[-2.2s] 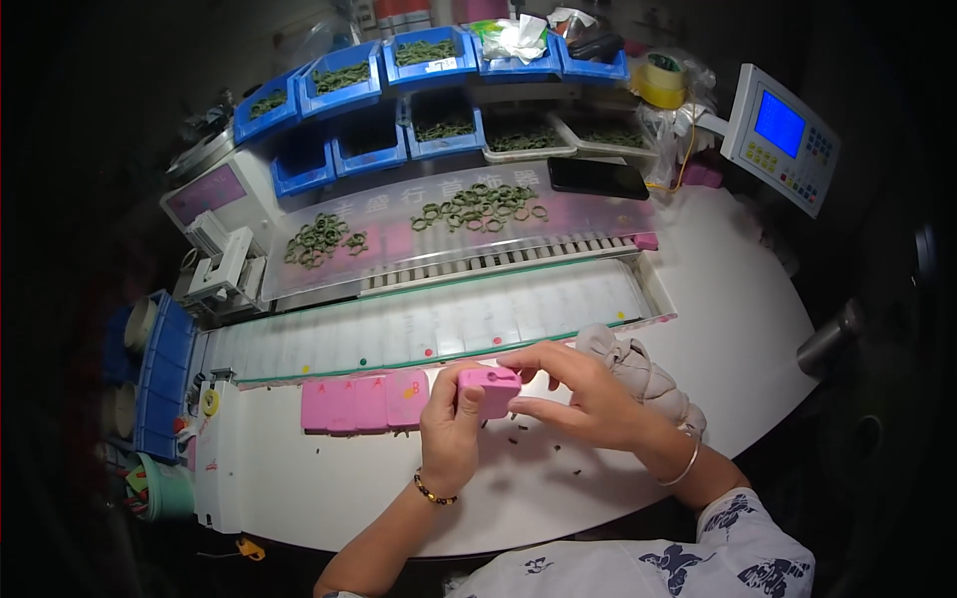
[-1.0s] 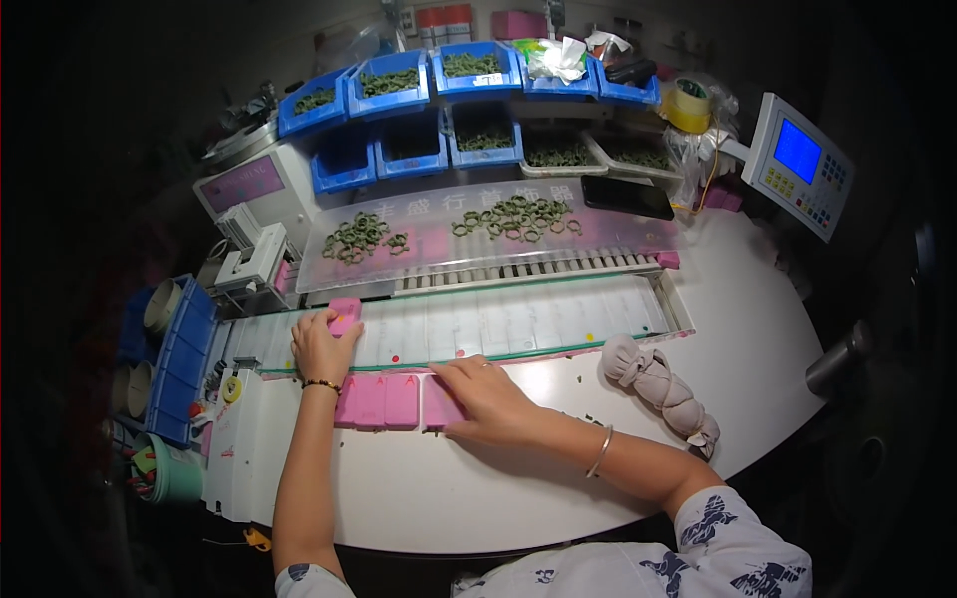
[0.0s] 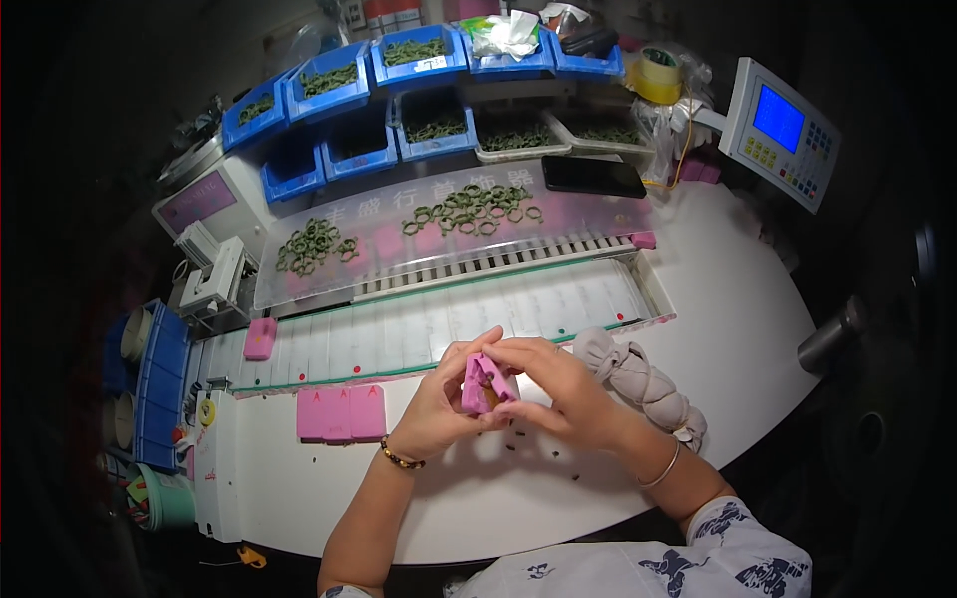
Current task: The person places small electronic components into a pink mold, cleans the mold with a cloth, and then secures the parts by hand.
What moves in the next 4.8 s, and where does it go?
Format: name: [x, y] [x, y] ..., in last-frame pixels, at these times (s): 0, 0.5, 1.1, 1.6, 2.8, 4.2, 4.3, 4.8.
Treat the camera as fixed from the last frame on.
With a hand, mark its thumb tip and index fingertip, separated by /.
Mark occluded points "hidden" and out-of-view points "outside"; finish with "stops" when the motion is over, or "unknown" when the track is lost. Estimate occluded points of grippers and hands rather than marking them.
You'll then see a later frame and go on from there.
pink rubber mold: [486, 386] [509, 383] [474, 419] [474, 438] [484, 421] [463, 415] [457, 412] [483, 418]
knotted gray cloth pouch: [643, 383] [643, 383] [643, 383] [643, 383] [643, 383] [643, 383] [641, 395] [628, 422]
green wax ring: hidden [515, 372] [469, 409] [504, 369] [493, 376] hidden hidden hidden
left hand: [507, 420]/[500, 333] [480, 382]/[495, 361] [455, 361]/[484, 375] [456, 356]/[492, 379] [499, 387]/[491, 357] [444, 360]/[464, 360] [433, 355]/[459, 361] [445, 363]/[491, 367]
right hand: [503, 413]/[493, 350] [529, 362]/[508, 334] [487, 425]/[478, 372] [521, 384]/[530, 378] [518, 380]/[515, 380] [611, 391]/[604, 326] [611, 413]/[603, 333] [615, 418]/[579, 378]

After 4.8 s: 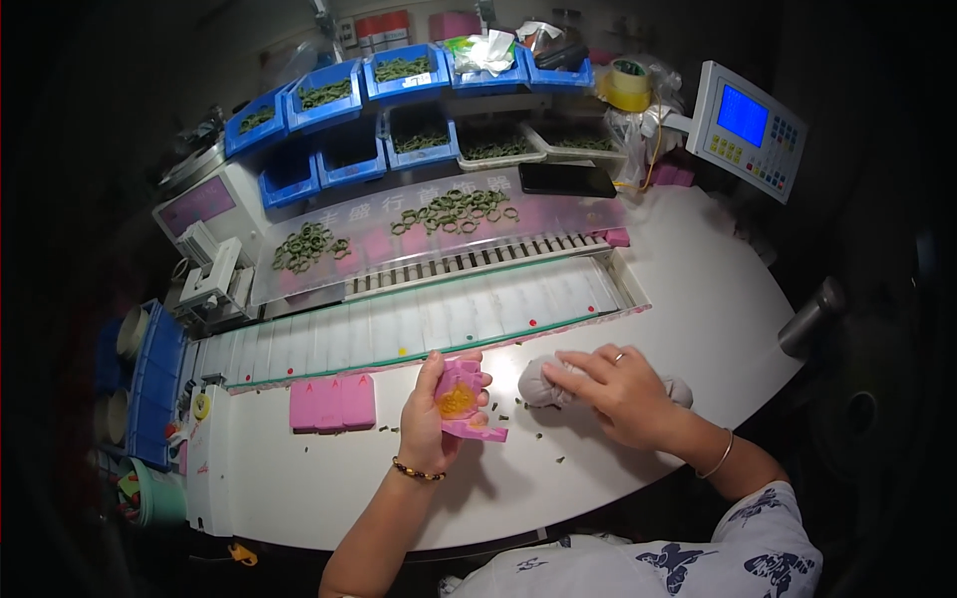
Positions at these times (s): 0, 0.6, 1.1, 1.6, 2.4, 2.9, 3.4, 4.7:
pink rubber mold: [464, 401] [468, 438] [467, 442] [385, 423] [495, 445] [345, 333] [227, 348] [227, 348]
pink rubber mold: [357, 399] [357, 399] [357, 399] [357, 399] [357, 399] [357, 399] [357, 399] [483, 363]
knotted gray cloth pouch: [598, 387] [588, 387] [564, 462] [629, 374] stops
left hand: [427, 352]/[470, 357] [419, 379]/[464, 365] [448, 412]/[453, 379] [348, 384]/[399, 381] [458, 471]/[471, 410] [367, 348]/[340, 328] [365, 395]/[343, 346] [494, 392]/[470, 349]
right hand: [592, 401]/[553, 360] [568, 409]/[536, 371] [536, 481]/[496, 464] [605, 380]/[577, 353] [505, 429]/[497, 413] [507, 369]/[500, 327] [500, 383]/[491, 351] [518, 363]/[506, 323]

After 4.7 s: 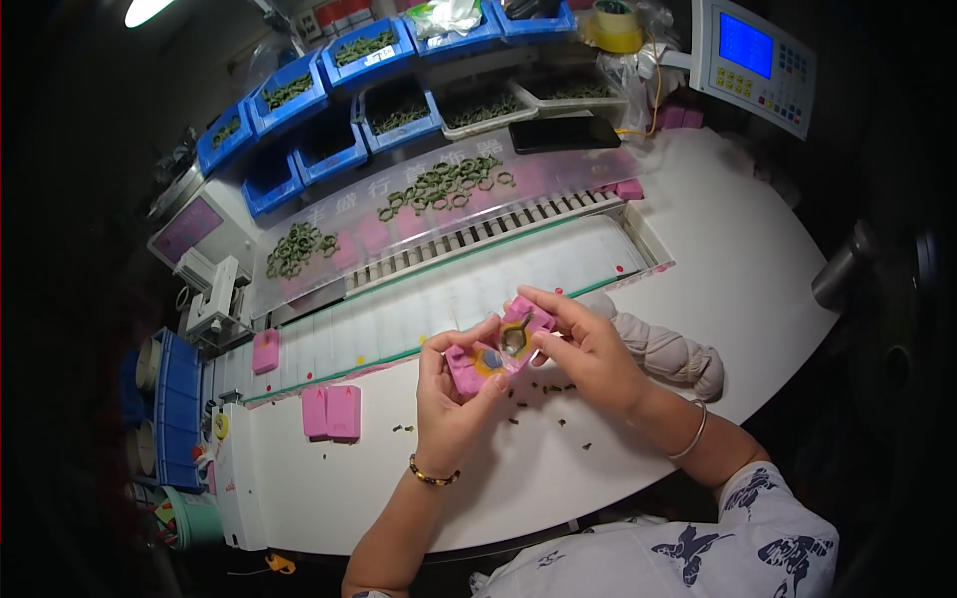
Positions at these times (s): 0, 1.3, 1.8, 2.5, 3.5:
pink rubber mold: [496, 347] [480, 402] [472, 396] [504, 430] [508, 415]
green wax ring: [513, 339] [476, 405] [500, 365] [496, 356] [509, 368]
left hand: [511, 378]/[480, 333] [432, 349]/[461, 362] [420, 340]/[462, 358] [496, 370]/[507, 371] [505, 377]/[500, 369]
right hand: [534, 344]/[518, 299] [497, 416]/[496, 409] [523, 371]/[531, 360] [519, 385]/[520, 372] [531, 372]/[528, 363]

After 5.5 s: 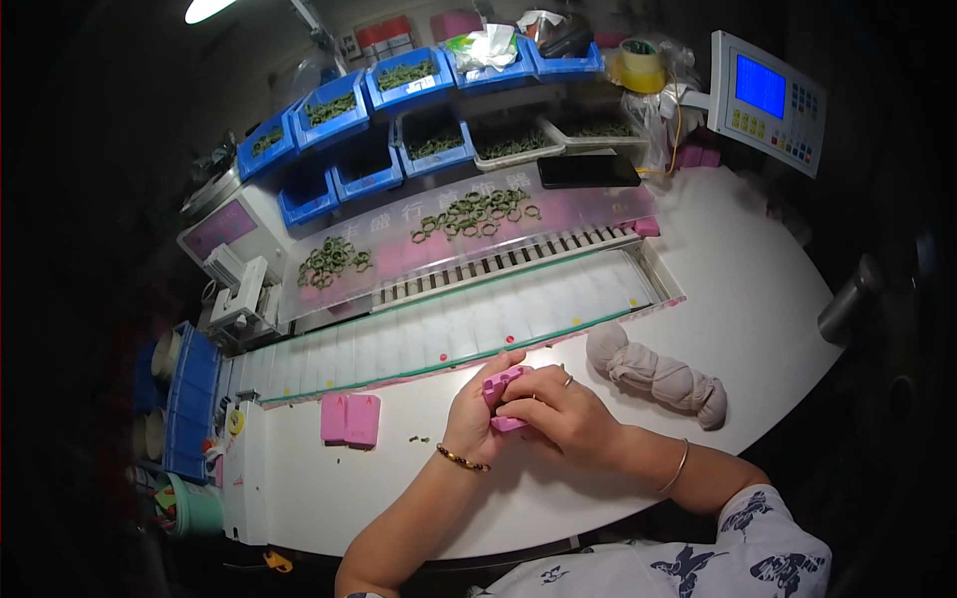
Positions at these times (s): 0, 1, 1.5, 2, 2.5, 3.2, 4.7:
pink rubber mold: [504, 399] [472, 431] [489, 451] [485, 461] [459, 413] [501, 394] [300, 354]
pink rubber mold: [360, 419] [360, 419] [360, 419] [360, 419] [360, 419] [360, 419] [430, 417]
knotted gray cloth pouch: [658, 374] [651, 369] [566, 445] [578, 460] [661, 359] [664, 367] [664, 367]
left hand: [488, 348]/[516, 349] [433, 374]/[490, 373] [450, 395]/[498, 380] [460, 420]/[477, 387] [429, 381]/[462, 385] [526, 420]/[492, 400] [445, 426]/[416, 396]
right hand: [523, 426]/[507, 407] [634, 383]/[603, 344] [553, 459]/[493, 446] [555, 475]/[500, 461] [636, 371]/[607, 337] [520, 393]/[535, 377] [510, 425]/[500, 384]

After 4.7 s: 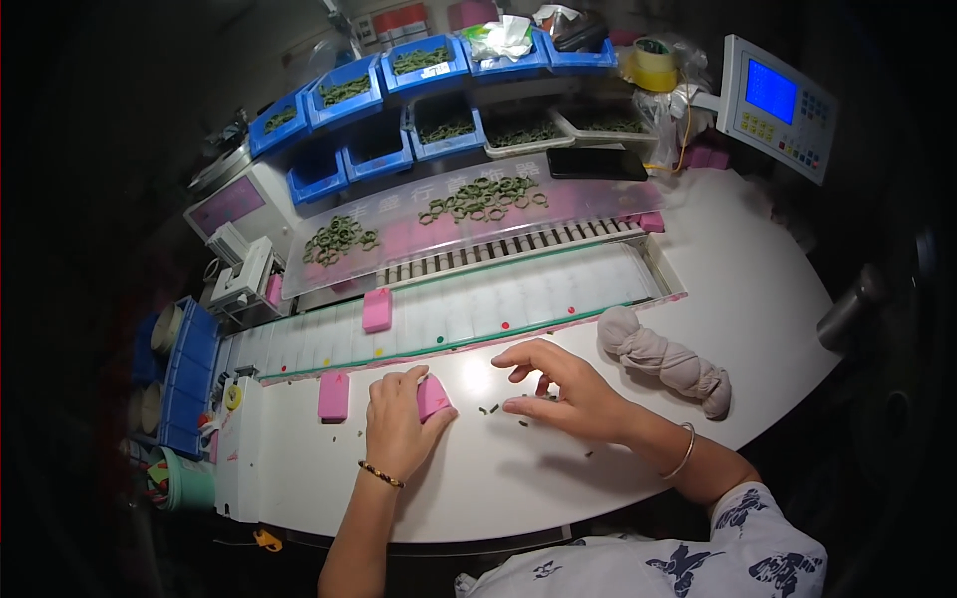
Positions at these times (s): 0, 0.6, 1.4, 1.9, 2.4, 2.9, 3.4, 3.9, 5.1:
pink rubber mold: [429, 398] [535, 372] [522, 383] [502, 411] [493, 395] [511, 422] [510, 416] [416, 303] [485, 389]
green wax ring: hidden hidden hidden [498, 394] [492, 405] [525, 356] [516, 357] hidden hidden
left hand: [443, 409]/[416, 376] [546, 416]/[529, 319] [503, 354]/[525, 355] [486, 355]/[503, 370] [472, 347]/[477, 359] [517, 365]/[527, 369] [514, 367]/[517, 361] [433, 264]/[442, 275] [450, 335]/[505, 349]
right hand: [509, 408]/[500, 366] [525, 413]/[523, 348] [527, 399]/[508, 353] [516, 401]/[510, 368] [517, 409]/[518, 399] [537, 384]/[543, 375] [534, 374]/[529, 379] [578, 408]/[570, 386] [523, 430]/[495, 414]

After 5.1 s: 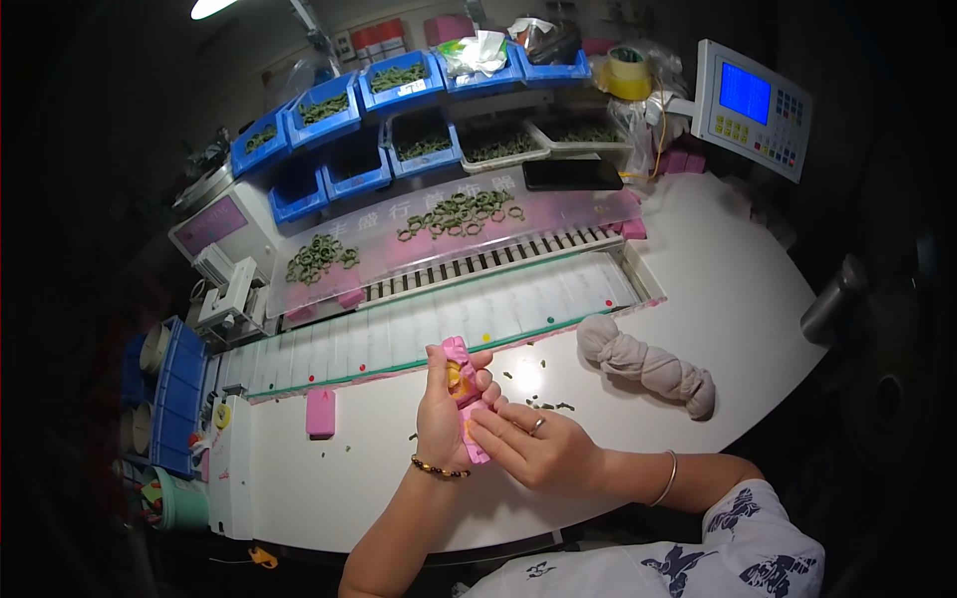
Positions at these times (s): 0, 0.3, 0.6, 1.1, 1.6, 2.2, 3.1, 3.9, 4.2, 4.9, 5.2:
pink rubber mold: [467, 401] [465, 406] [489, 410] [493, 434] [481, 428] [471, 400] [479, 382] [486, 381] [479, 378] [490, 387] [493, 391]
knotted gray cloth pouch: [648, 365] [648, 365] [641, 369] [568, 427] [564, 450] [647, 370] stops
left hand: [432, 349]/[486, 361] [419, 353]/[484, 365] [442, 355]/[504, 359] [448, 378]/[501, 378] [435, 393]/[473, 377] [440, 379]/[468, 370] [504, 411]/[462, 385] [491, 409]/[465, 376] [485, 407]/[464, 369] [482, 396]/[481, 369] [482, 396]/[485, 373]
right hand: [508, 439]/[479, 425] [577, 400]/[547, 372] [622, 377]/[587, 335] [541, 442]/[490, 416] [544, 468]/[489, 453] [548, 394]/[528, 352] [497, 374]/[503, 355] [495, 384]/[480, 347] [506, 366]/[488, 334] [498, 394]/[502, 362] [501, 400]/[511, 373]

